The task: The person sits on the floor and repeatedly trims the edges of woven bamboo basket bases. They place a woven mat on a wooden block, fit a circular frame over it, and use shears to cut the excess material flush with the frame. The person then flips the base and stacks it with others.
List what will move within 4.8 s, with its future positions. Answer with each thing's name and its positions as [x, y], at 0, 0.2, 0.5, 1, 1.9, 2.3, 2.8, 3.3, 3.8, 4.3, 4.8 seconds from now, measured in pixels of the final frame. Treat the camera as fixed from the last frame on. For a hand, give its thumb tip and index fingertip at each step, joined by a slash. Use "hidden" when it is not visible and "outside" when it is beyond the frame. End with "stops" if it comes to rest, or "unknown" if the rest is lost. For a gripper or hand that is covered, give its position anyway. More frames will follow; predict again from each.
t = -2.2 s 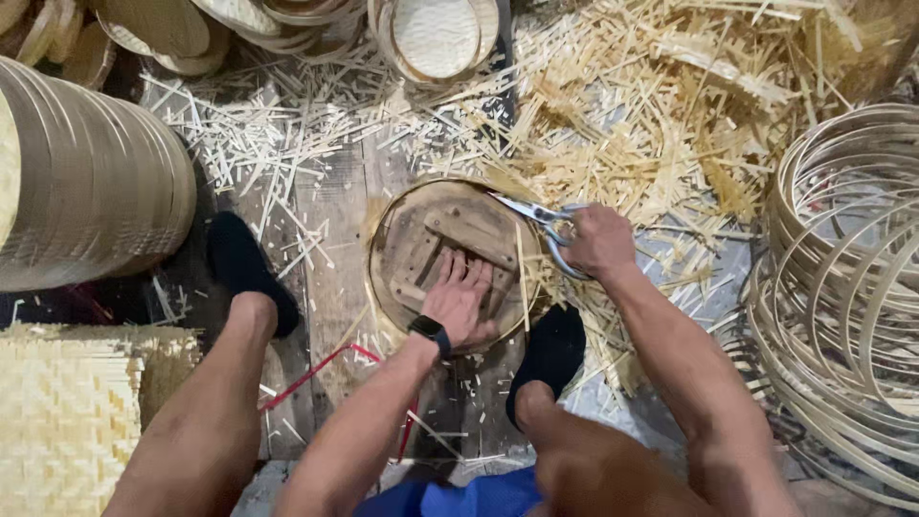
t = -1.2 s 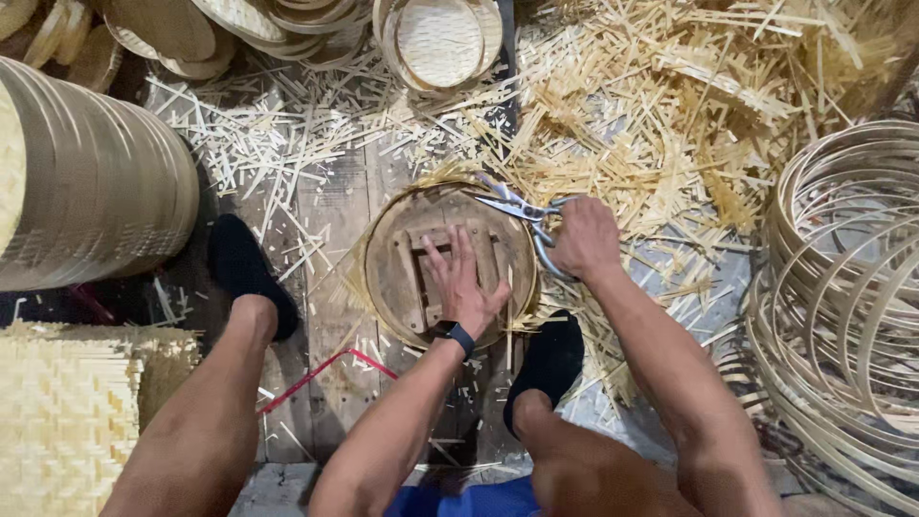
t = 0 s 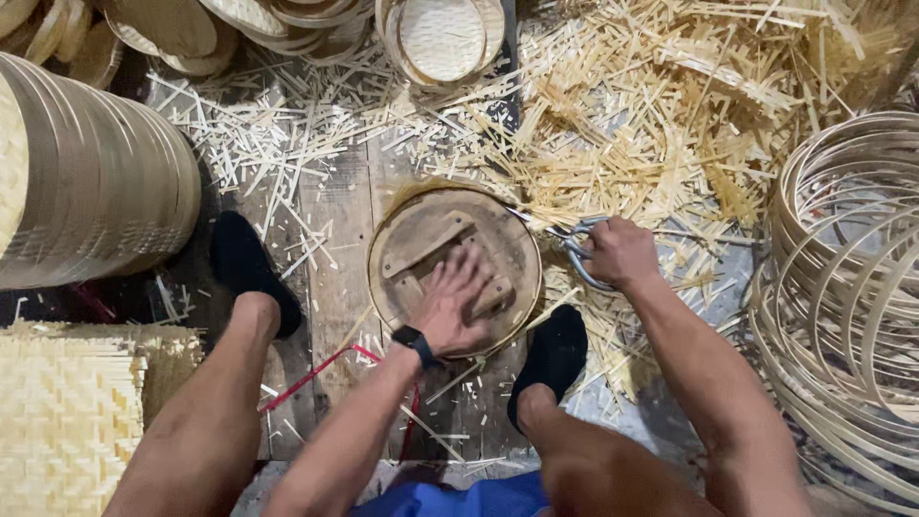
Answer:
metal shears: [566, 236] [549, 228] [571, 231] [572, 236] [560, 234] [541, 228] [540, 228] [527, 224] [565, 234] [617, 281] [620, 217]
left hand: [488, 317]/[479, 255] [511, 275]/[455, 245] [508, 295]/[464, 243] [510, 300]/[467, 243] [465, 345]/[482, 276] [459, 344]/[481, 285] [516, 291]/[460, 232] [508, 307]/[471, 236] [493, 337]/[495, 257] [492, 313]/[494, 270] [461, 194]/[450, 189]
right hand: [581, 243]/[595, 236] [558, 241]/[580, 215] [575, 243]/[596, 230] [574, 252]/[602, 226] [581, 240]/[592, 231] [558, 243]/[575, 221] [559, 252]/[577, 230] [559, 232]/[569, 221] [572, 248]/[593, 238] [610, 282]/[616, 281] [611, 252]/[634, 242]

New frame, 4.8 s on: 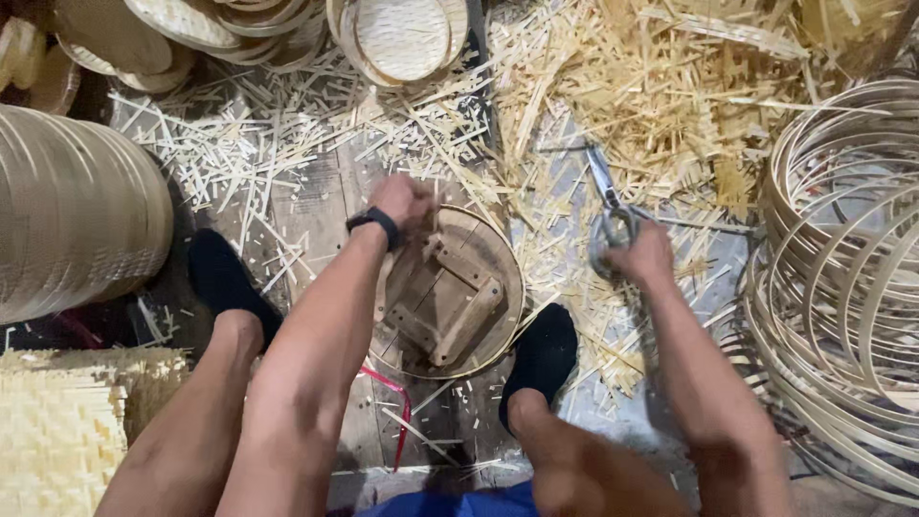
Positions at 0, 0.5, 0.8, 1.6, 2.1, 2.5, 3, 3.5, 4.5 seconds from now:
round wooden block: [444, 290] [456, 297] [457, 294] [437, 292] [444, 263] [445, 251] [440, 261] [480, 275] [416, 256]
round woven bamboo tray: [444, 290] [456, 297] [457, 294] [437, 292] [444, 263] [445, 251] [441, 260] [458, 243] [420, 258]
left hand: [442, 197]/[431, 192] [473, 208]/[464, 214] [474, 207]/[460, 206] [365, 271]/[358, 278] [373, 295]/[377, 304] [427, 332]/[419, 333] [373, 288]/[372, 287] [433, 322]/[399, 262] [311, 232]/[324, 226]
right hand: [602, 246]/[627, 234] [522, 283]/[527, 281] [524, 281]/[527, 283] [518, 304]/[529, 293] [522, 278]/[530, 265] [524, 277]/[531, 282] [481, 272]/[496, 245] [512, 232]/[483, 217] [547, 299]/[529, 298]

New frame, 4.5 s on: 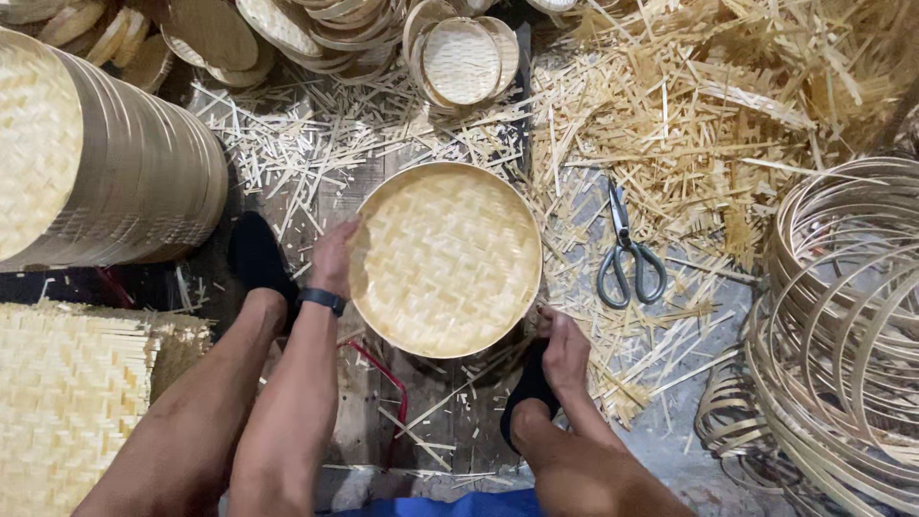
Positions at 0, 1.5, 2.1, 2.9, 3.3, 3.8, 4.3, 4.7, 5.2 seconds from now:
round woven bamboo tray: [445, 260] outside outside [8, 161] stops
square woven bamboo mat: [69, 409] [69, 409] [69, 409] [40, 392] outside outside [470, 242] [474, 240] [502, 255]
left hand: [352, 218]/[363, 216] [79, 230]/[69, 196] [77, 233]/[39, 194] outside [26, 423]/[19, 413] [215, 348]/[219, 318] [472, 347]/[480, 333] [397, 264]/[385, 261] [472, 332]/[474, 319]
right hand: [559, 314]/[541, 313] [563, 305]/[557, 310] [563, 300]/[557, 306] [563, 300]/[557, 303] [561, 298]/[556, 302] [556, 298]/[553, 301] [554, 279]/[558, 274] [537, 281]/[567, 251] [474, 303]/[476, 260]

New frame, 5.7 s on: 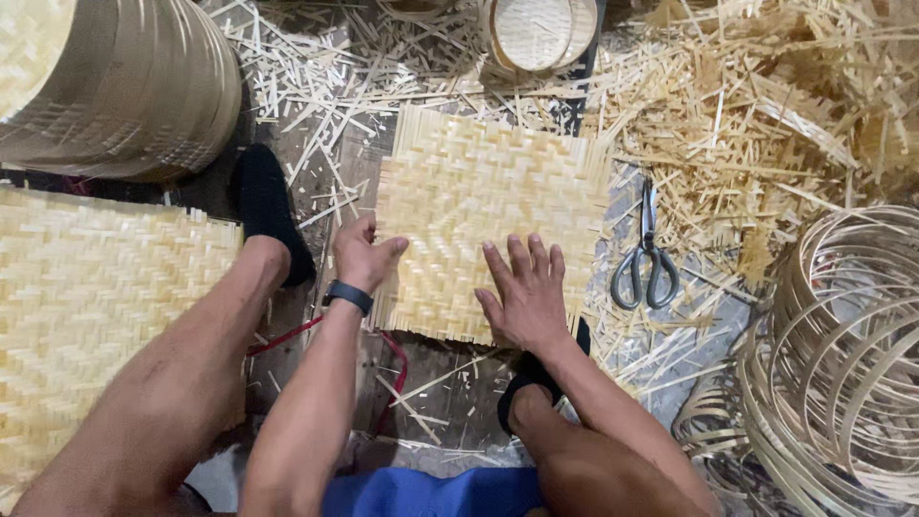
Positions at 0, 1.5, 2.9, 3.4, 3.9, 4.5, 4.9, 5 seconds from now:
square woven bamboo mat: [488, 227] [519, 245] stops
bamboo hoop: hidden outside [625, 219] [591, 308] [592, 310] [547, 270] [553, 273] [546, 260]
left hand: [403, 242]/[391, 230] [411, 196]/[353, 161] [572, 306]/[552, 288] [470, 201]/[487, 244] [464, 219]/[462, 263] [409, 205]/[424, 243] [412, 206]/[421, 246] [398, 201]/[413, 239]
right hand: [480, 294]/[488, 247] outside [836, 160]/[759, 172] [652, 187]/[692, 200] [662, 173]/[696, 215] [710, 202]/[681, 238] [723, 198]/[718, 247] [742, 206]/[686, 241]

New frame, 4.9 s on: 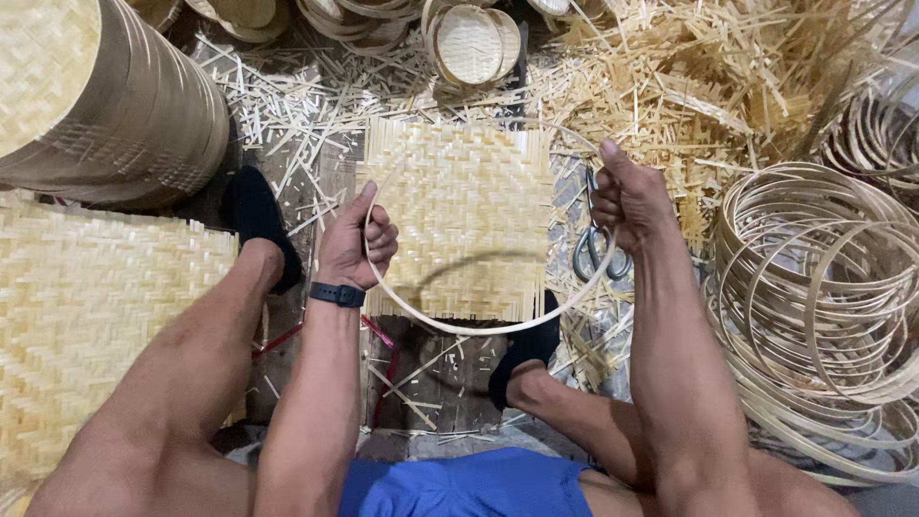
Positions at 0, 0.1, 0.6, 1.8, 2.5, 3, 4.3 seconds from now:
bamboo hoop: [490, 225] [482, 215] [472, 198] [452, 220] [451, 227] [455, 226] [460, 234]
left hand: [363, 185]/[374, 218] [350, 182]/[366, 213] [344, 190]/[363, 210] [371, 218]/[364, 217] [371, 226]/[364, 221] [374, 221]/[363, 215] [463, 137]/[456, 151]
right hand: [606, 141]/[613, 183] [620, 144]/[588, 183] [594, 164]/[576, 192] [534, 220]/[539, 213] [534, 226]/[538, 220] [528, 228]/[538, 210] [480, 144]/[478, 136]

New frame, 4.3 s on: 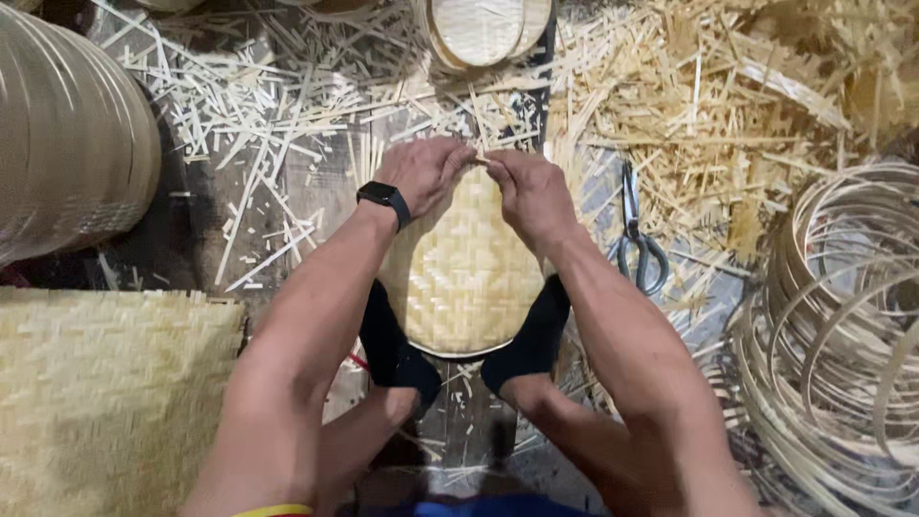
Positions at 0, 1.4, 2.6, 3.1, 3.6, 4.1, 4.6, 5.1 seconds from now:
metal shears: [633, 233] [633, 233] [633, 233] [633, 233] [633, 233] [633, 233] [621, 236] [608, 293]
square woven bamboo mat: [467, 256] [459, 255] [446, 230] [449, 214] [453, 258] [466, 262] [461, 260] [456, 252]
bamboo hoop: [467, 256] [457, 256] [446, 232] [449, 217] [453, 261] [465, 264] [461, 262] [456, 254]
left hand: [467, 148]/[459, 158] [415, 153]/[402, 165] [330, 214]/[341, 234] [294, 196]/[324, 175] [378, 230]/[340, 210] [426, 283]/[384, 229] [446, 248]/[441, 195] [499, 292]/[512, 235]
right hand: [491, 164]/[488, 149] [547, 184]/[535, 203] [583, 270]/[588, 270] [607, 230]/[566, 225] [530, 260]/[549, 235] [486, 268]/[513, 217] [598, 268]/[629, 252] [586, 315]/[601, 308]

